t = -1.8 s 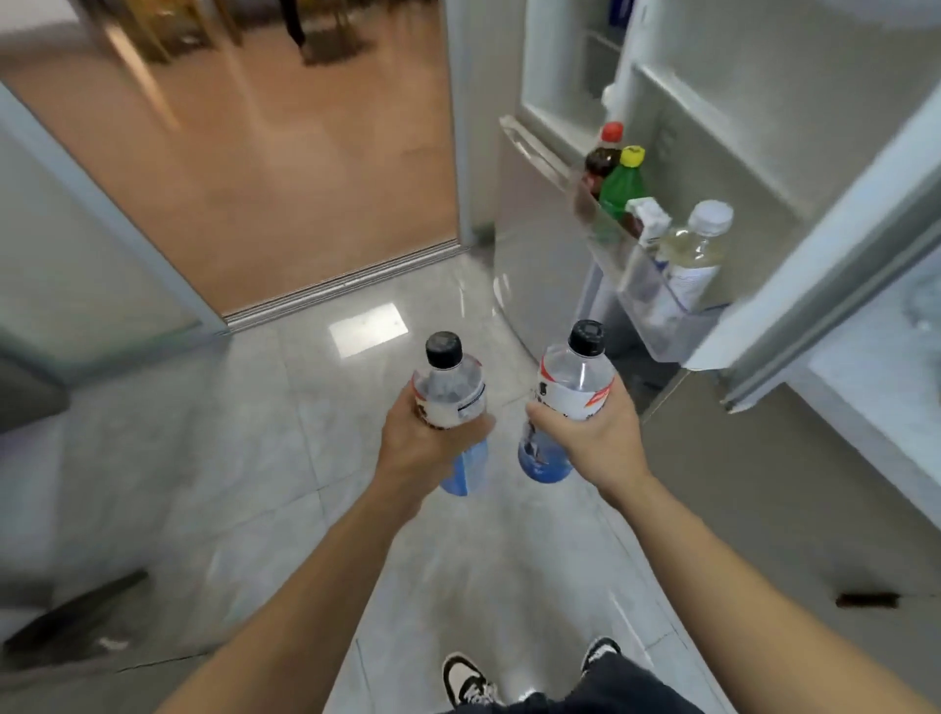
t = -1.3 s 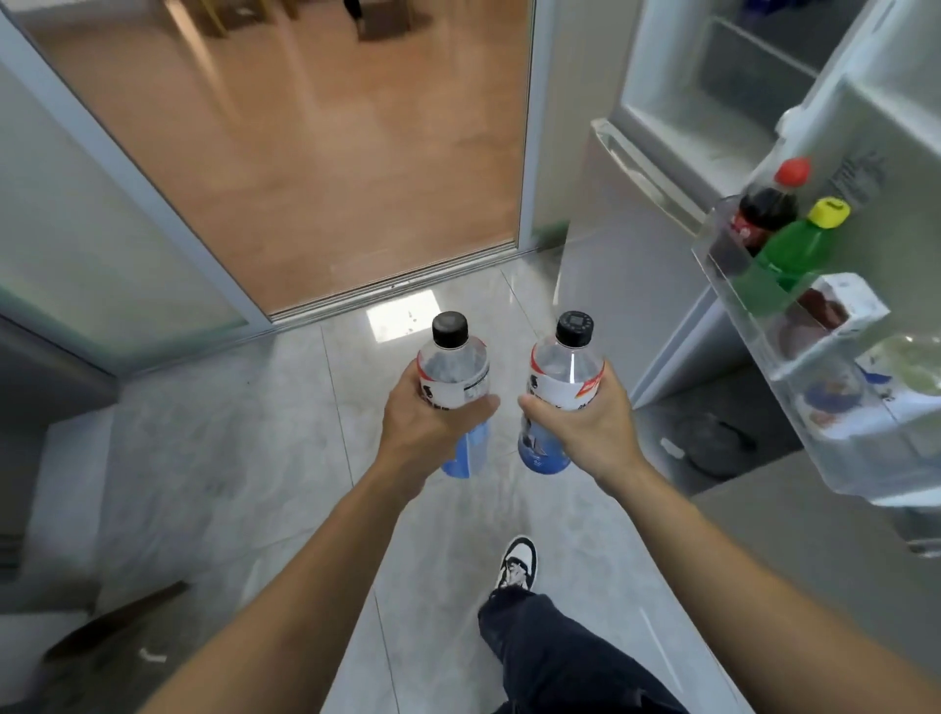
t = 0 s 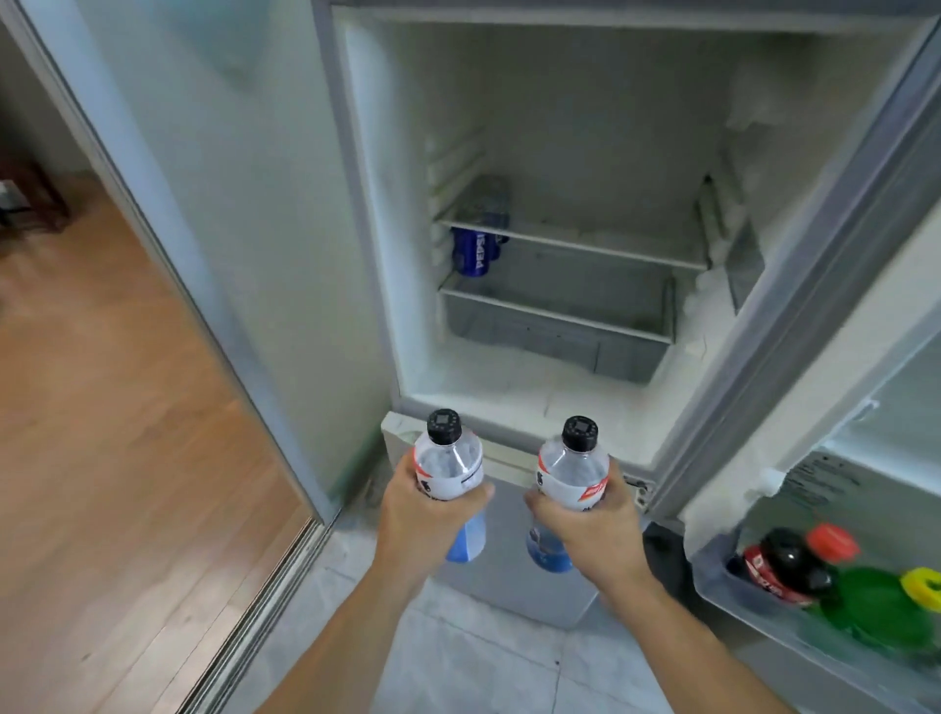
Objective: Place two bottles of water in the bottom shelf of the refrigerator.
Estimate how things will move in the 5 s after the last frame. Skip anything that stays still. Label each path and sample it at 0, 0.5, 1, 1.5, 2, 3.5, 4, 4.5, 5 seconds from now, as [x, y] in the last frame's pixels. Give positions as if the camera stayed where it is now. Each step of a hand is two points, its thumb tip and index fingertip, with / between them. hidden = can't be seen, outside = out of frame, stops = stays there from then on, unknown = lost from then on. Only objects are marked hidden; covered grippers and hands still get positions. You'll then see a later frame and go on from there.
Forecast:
black-capped water bottle with white and blue label: [453, 486] [456, 364] [470, 334] [461, 330] [432, 341] [497, 262] [502, 252] [511, 243] [513, 242]
black-capped water bottle with white and blue label: [566, 493] [549, 375] [531, 348] [515, 344] [512, 369] [534, 270] [535, 262] [545, 248] [544, 246]
left hand: [492, 489]/[460, 459] [483, 367]/[462, 348] [491, 340]/[479, 325] [499, 301]/[486, 309] [458, 334]/[453, 324] [500, 287]/[484, 262] [497, 288]/[505, 269] [497, 276]/[519, 249] [495, 284]/[507, 252]
right hand: [532, 502]/[562, 478] [517, 369]/[551, 360] [500, 341]/[538, 336] [515, 280]/[527, 325] [509, 356]/[528, 352] [510, 283]/[536, 276] [513, 296]/[549, 269] [531, 277]/[552, 258] [541, 287]/[543, 272]

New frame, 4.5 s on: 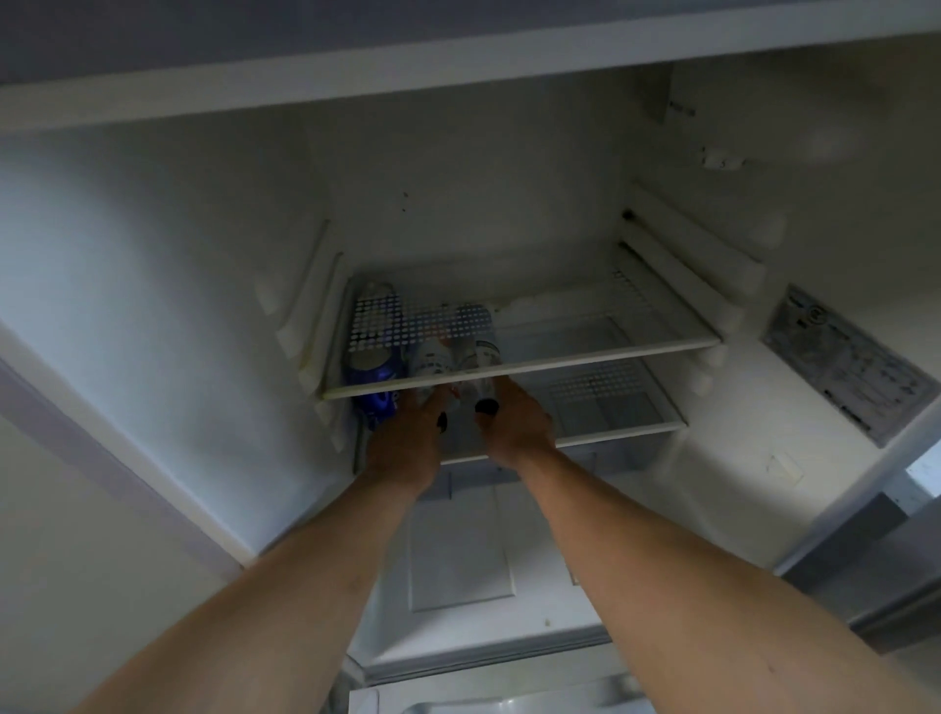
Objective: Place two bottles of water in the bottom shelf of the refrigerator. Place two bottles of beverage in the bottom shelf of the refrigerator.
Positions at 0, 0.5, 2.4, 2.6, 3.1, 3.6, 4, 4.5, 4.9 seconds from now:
right hand: [478, 405]/[491, 366] [500, 415]/[490, 392] unknown

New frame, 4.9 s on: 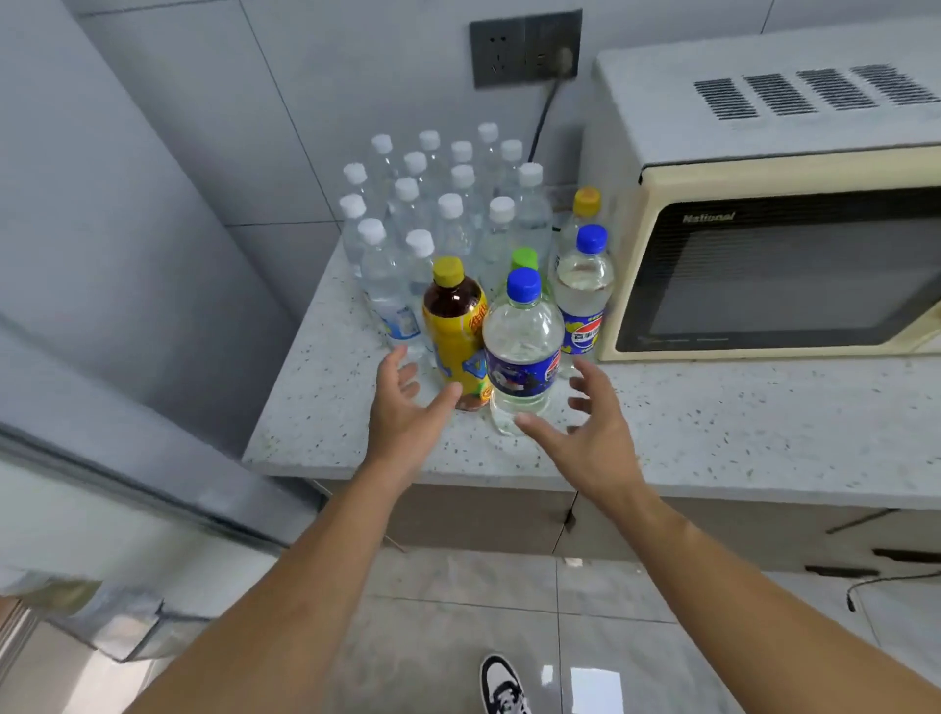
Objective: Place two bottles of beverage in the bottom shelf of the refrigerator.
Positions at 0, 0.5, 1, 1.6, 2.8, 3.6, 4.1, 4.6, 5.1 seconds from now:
yellow iced tea bottle: [460, 336] [463, 341] [440, 437] outside outside outside outside outside outside
large clear Pepsi bottle with blue cap: [522, 358] [533, 359] [562, 418] [407, 688] outside outside outside [28, 337] outside
left hand: [457, 382]/[408, 343] [489, 352]/[444, 313] [478, 449]/[424, 399] outside outside outside outside outside outside
right hand: [514, 418]/[569, 356] [491, 378]/[543, 316] [525, 438]/[563, 379] outside/[370, 698] outside outside outside outside outside

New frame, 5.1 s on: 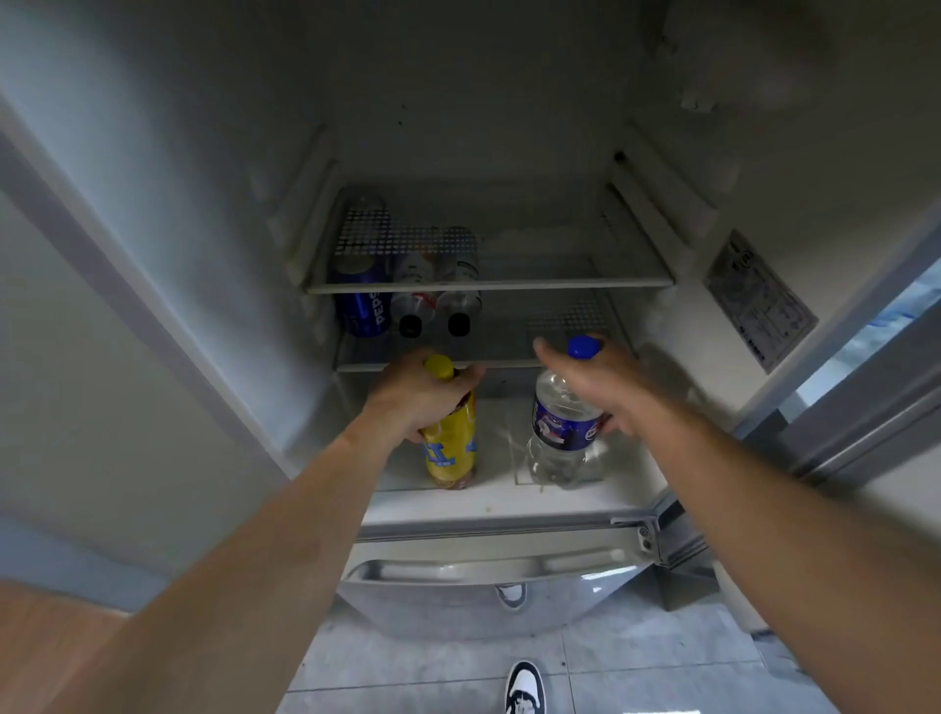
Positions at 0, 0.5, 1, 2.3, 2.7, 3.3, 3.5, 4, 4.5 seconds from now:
yellow iced tea bottle: [448, 425] [411, 456] [428, 485] [518, 351] [514, 307] [508, 279] [513, 282] [507, 289] [507, 289]
large clear Pepsi bottle with blue cap: [566, 415] [565, 441] [570, 489] [595, 375] [584, 325] [566, 288] [570, 289] [566, 299] [566, 299]
left hand: [488, 365]/[455, 378] [404, 428]/[400, 411] [455, 498]/[417, 455] [528, 362]/[495, 357] [529, 372]/[506, 324] [515, 331]/[510, 290] [517, 357]/[506, 301] [466, 530]/[461, 479] outside
right hand: [532, 334]/[561, 354] [541, 378]/[568, 396] [556, 460]/[566, 459] [555, 432]/[622, 360] [556, 375]/[621, 334] [546, 351]/[591, 290] [551, 341]/[595, 287] [535, 431]/[537, 418] [621, 639]/[618, 657]

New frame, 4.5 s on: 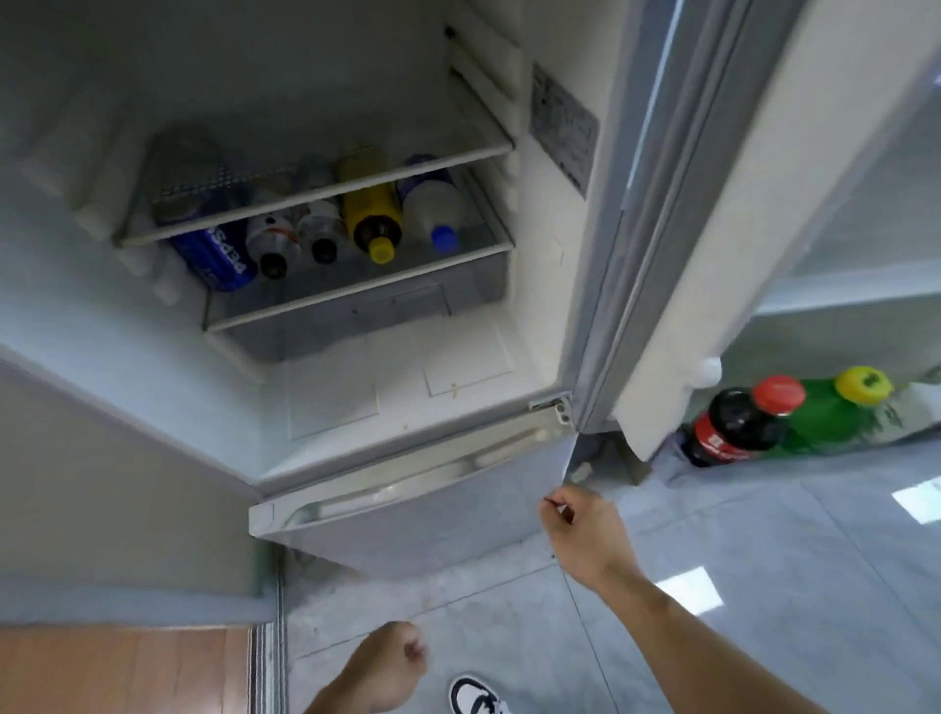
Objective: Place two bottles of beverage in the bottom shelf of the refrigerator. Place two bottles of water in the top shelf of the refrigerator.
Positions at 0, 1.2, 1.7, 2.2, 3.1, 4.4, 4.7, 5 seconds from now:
white-capped clear water bottle with blue label: hidden hidden hidden [824, 183] [824, 183] [856, 185] [874, 209] [822, 228]
white-capped clear water bottle with blue label: hidden hidden hidden [854, 173] [854, 173] [881, 181] [903, 202] [865, 209]
left hand: [429, 651]/[411, 667] [835, 650]/[837, 639] outside outside/[928, 565] outside outside outside outside/[929, 172]
right hand: [546, 506]/[544, 522] outside outside outside outside outside outside outside

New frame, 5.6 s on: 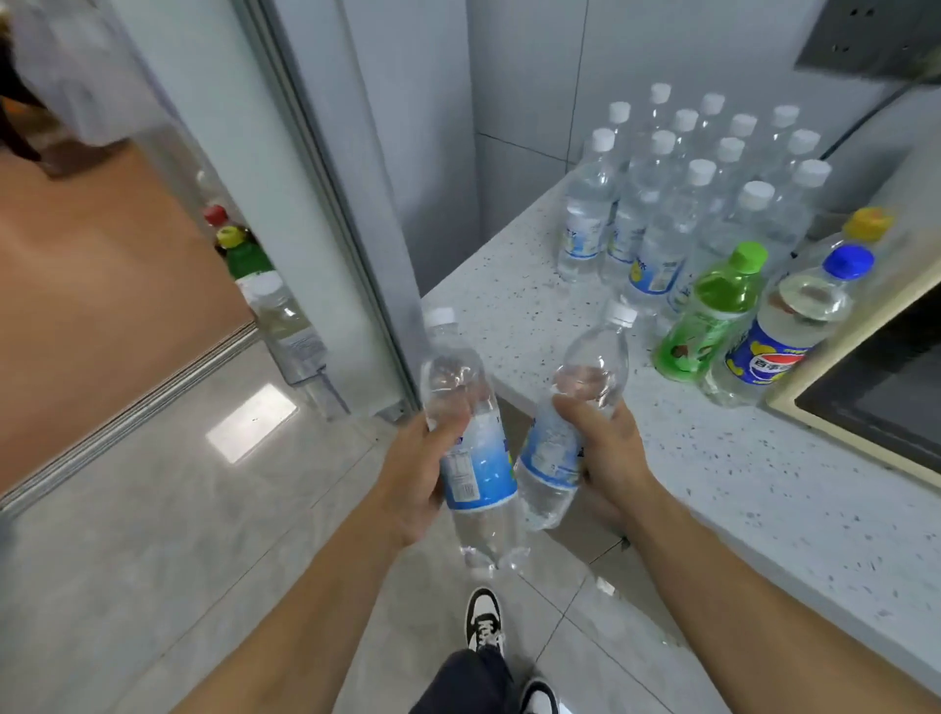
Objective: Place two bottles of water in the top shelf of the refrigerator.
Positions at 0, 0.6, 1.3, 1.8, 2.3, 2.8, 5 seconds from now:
white-capped clear water bottle with blue label: [469, 445] [197, 627] [20, 505] [25, 353] [92, 235] [156, 104] outside
white-capped clear water bottle with blue label: [573, 420] [304, 544] [131, 460] [118, 334] [164, 231] [234, 122] outside
left hand: [472, 404]/[482, 406] [100, 612]/[179, 606] outside outside [6, 175]/[18, 177] [60, 55]/[82, 54] outside
right hand: [553, 402]/[554, 390] [195, 555]/[233, 539] outside/[23, 457] outside/[27, 303] [58, 165]/[65, 189] [117, 68]/[149, 75] outside

